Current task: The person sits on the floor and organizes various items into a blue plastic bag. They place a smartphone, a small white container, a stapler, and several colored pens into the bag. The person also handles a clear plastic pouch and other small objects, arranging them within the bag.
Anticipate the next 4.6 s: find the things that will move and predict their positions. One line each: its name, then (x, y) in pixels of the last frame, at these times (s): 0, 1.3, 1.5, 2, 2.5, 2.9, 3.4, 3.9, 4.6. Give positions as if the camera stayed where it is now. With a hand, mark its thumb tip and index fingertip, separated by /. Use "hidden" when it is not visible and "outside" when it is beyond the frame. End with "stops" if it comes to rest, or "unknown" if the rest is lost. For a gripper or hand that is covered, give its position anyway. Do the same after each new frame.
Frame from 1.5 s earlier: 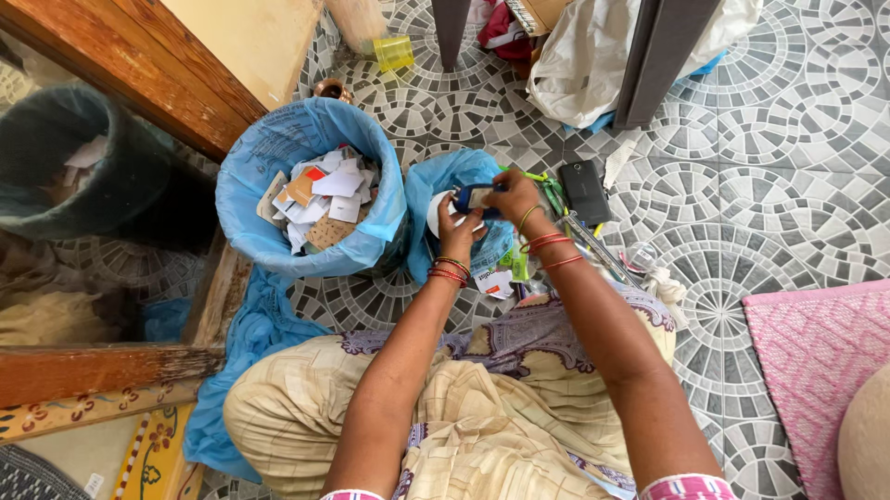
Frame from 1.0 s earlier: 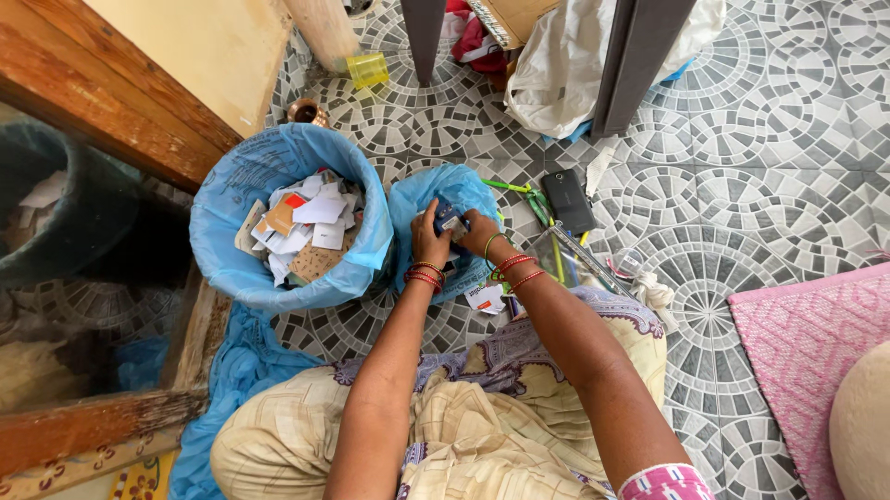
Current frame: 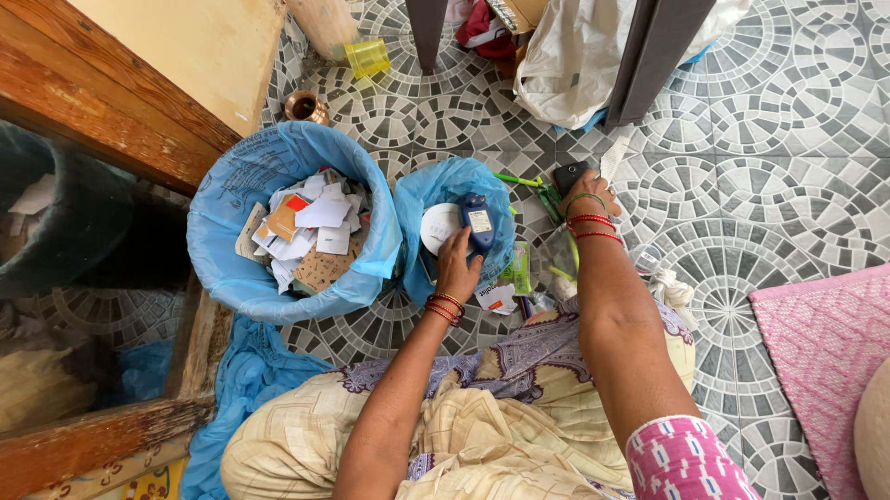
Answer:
dark blue device with white label: (477, 222) (472, 217) (478, 207) (467, 212) (466, 208) stops
black smartphone: (577, 189) (438, 242) (445, 247) (438, 231) stops
left hand: (479, 258)/(468, 227) (435, 241)/(447, 236) (441, 245)/(445, 237) (444, 235)/(434, 228) (443, 249)/(418, 224) (471, 309)/(469, 290) (445, 303)/(451, 288) (449, 284)/(441, 261) (428, 282)/(428, 278)
right hand: (559, 208)/(590, 179) (450, 253)/(451, 232) (492, 202)/(497, 189) (481, 227)/(490, 196) (485, 225)/(486, 192) (510, 232)/(510, 213) (535, 237)/(537, 228) (503, 235)/(500, 229) (435, 276)/(436, 271)

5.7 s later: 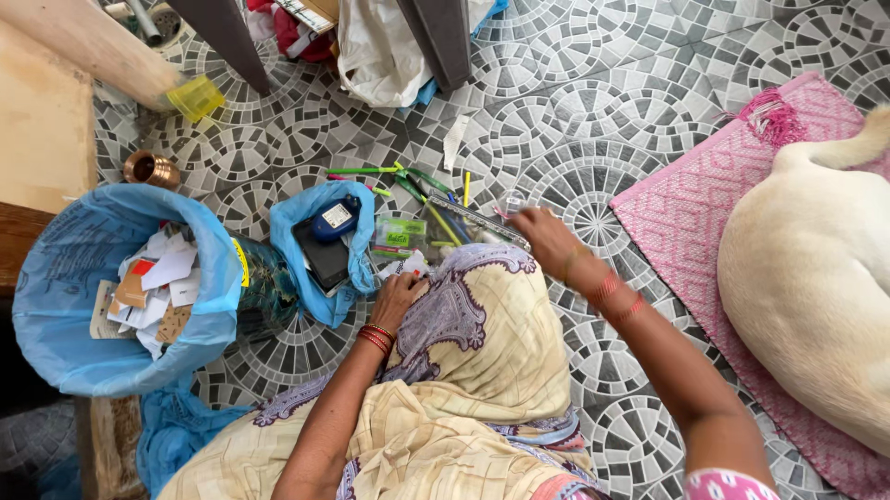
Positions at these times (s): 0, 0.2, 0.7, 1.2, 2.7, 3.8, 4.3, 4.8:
clear packet with green label: (400, 233) (400, 233) (400, 233) (400, 233) (408, 208) (463, 199) stops
clear plastic zip pouch: (466, 225) (466, 225) (435, 191) (440, 183) stops
knotted white cloth strip: (542, 225) (542, 225) (504, 196) (432, 253) stops
white paper scrap with red patch: (412, 265) (409, 259) (396, 242) (396, 242) (404, 241) (413, 257) (413, 257) hidden
left hand: (409, 293)/(425, 278) (404, 291)/(429, 273) (424, 287)/(430, 263) (422, 294)/(421, 272) (428, 281)/(413, 251) (395, 281)/(398, 260) (372, 301)/(373, 292) (368, 302)/(328, 287)
right hand: (523, 236)/(506, 218) (516, 299)/(506, 273) (479, 248)/(467, 223) (507, 210)/(511, 194) (429, 225)/(411, 202) (376, 237)/(374, 209) (390, 191)/(384, 189) (388, 220)/(395, 182)

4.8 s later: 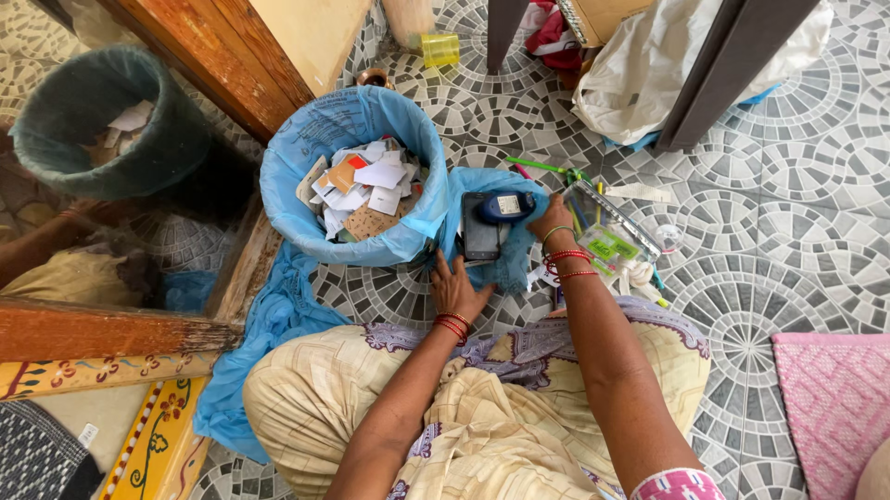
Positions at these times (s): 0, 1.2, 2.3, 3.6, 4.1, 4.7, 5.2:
dark blue device with white label: (506, 207) (506, 207) (506, 207) (506, 207) (506, 207) (465, 269) (368, 158)
blue plastic bag with rolled rim: (489, 229) (485, 259) (480, 278) (472, 280) (470, 292) (454, 322) (369, 205)
left hand: (483, 286)/(457, 254) (442, 267)/(433, 252) (452, 323)/(447, 287) (439, 298)/(434, 290) (442, 302)/(440, 292) (403, 312)/(391, 300) (297, 181)/(292, 180)
right hand: (528, 225)/(552, 197) (523, 210)/(523, 211) (513, 232)/(506, 228) (504, 241)/(494, 237) (508, 246)/(500, 244) (515, 244)/(502, 231) (405, 145)/(397, 133)

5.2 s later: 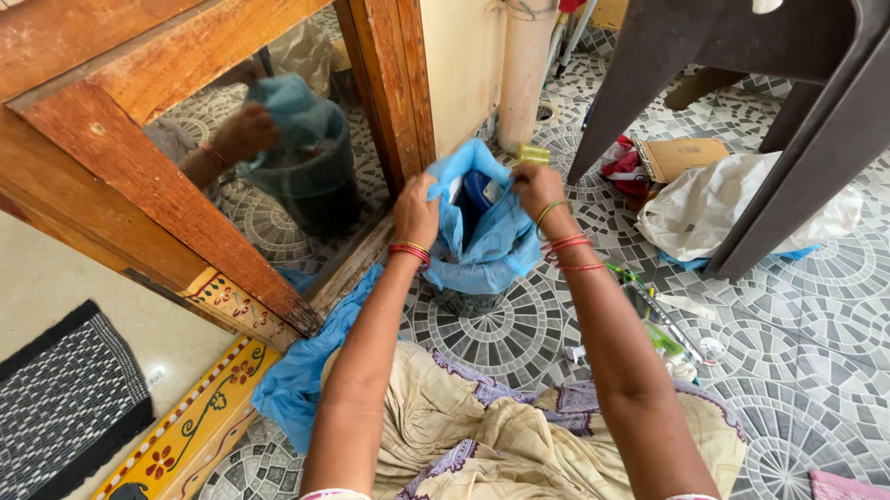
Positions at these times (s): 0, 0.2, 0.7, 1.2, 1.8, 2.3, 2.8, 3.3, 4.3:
dark blue device with white label: (481, 190) (477, 214) (477, 220) hidden hidden hidden hidden hidden hidden
blue plastic bag with rolled rim: (480, 219) (472, 219) (471, 219) (473, 215) (471, 218) (478, 223) (468, 235) (470, 224) (460, 217)
crumpled blue plastic bag: (306, 364) (306, 364) (306, 364) (306, 364) (306, 364) (306, 364) (306, 364) (306, 364) (331, 329)
left hand: (437, 186)/(433, 184) (435, 208)/(438, 202) (431, 207)/(433, 197) (442, 210)/(447, 199) (457, 206)/(449, 192) (471, 204)/(478, 191) (454, 243)/(454, 226) (464, 245)/(458, 227) (340, 368)/(340, 358)
right hand: (515, 187)/(512, 177) (504, 205)/(504, 197) (507, 199)/(505, 193) (494, 231)/(488, 214) (494, 219)/(490, 206) (489, 218)/(493, 204) (482, 252)/(485, 244) (489, 230)/(488, 219) (496, 219)/(512, 198)

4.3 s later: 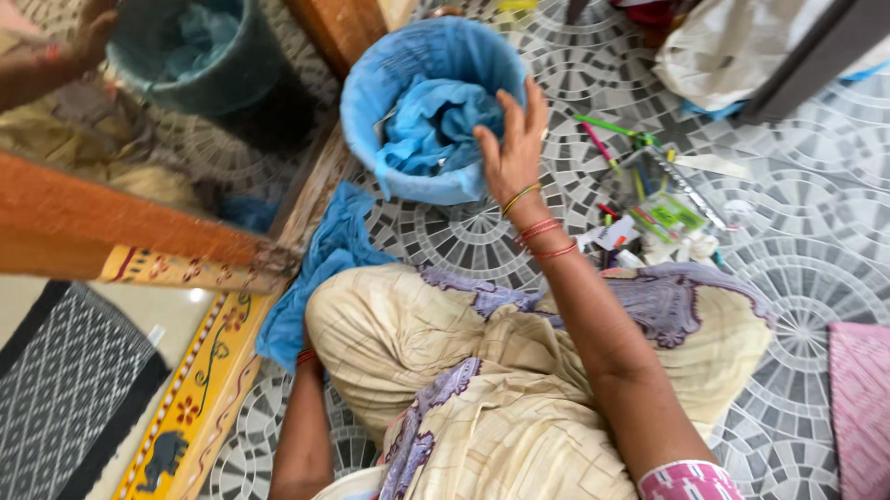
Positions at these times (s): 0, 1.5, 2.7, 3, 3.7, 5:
crumpled blue plastic bag: (323, 271) (488, 243) (477, 246) (491, 245) (512, 241) (397, 227)
loose blue plastic bag: hidden (540, 245) (633, 193) (622, 189) stops
left hand: (340, 310)/(339, 299) (502, 244)/(490, 200) (422, 226)/(438, 215) (444, 224)/(458, 216) (475, 234)/(486, 232) (373, 227)/(382, 210)
right hand: (479, 132)/(498, 98) (592, 176)/(597, 164) (673, 138)/(673, 126) (548, 232)/(554, 184) (528, 221)/(523, 203) (502, 262)/(494, 231)

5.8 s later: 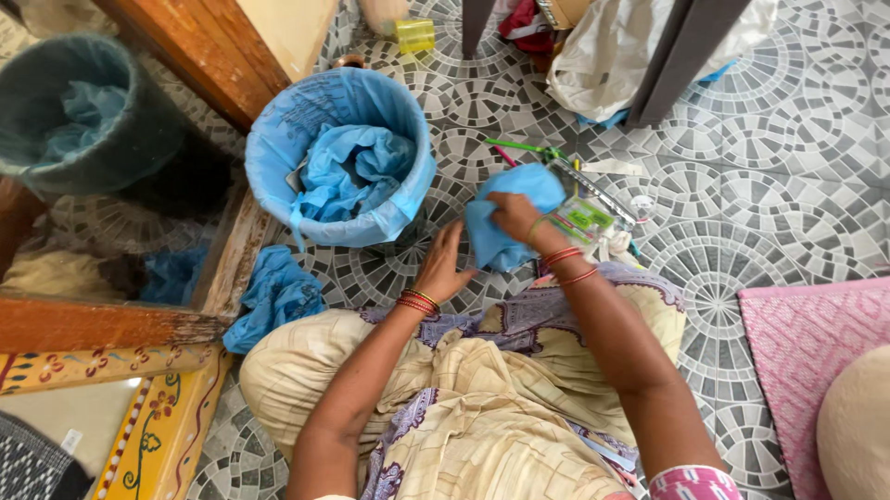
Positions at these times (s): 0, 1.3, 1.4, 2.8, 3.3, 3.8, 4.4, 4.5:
loose blue plastic bag: (512, 215) (457, 245) (460, 244) (455, 244) (455, 244) (461, 243) (472, 243) (472, 243)
clear packet with green label: (584, 218) (584, 218) (584, 218) (578, 226) (523, 224) (456, 249) (451, 241) (454, 237)
left hand: (470, 270)/(461, 225) (448, 272)/(434, 231) (438, 271)/(434, 232) (562, 265)/(559, 240) (515, 281)/(514, 251) (453, 265)/(455, 253) (452, 269)/(436, 230) (453, 269)/(440, 226)
right hand: (496, 217)/(487, 201) (474, 246)/(464, 220) (488, 234)/(472, 206) (588, 221)/(591, 206) (543, 219)/(533, 209) (511, 262)/(504, 260) (514, 230)/(517, 228) (544, 209)/(549, 197)

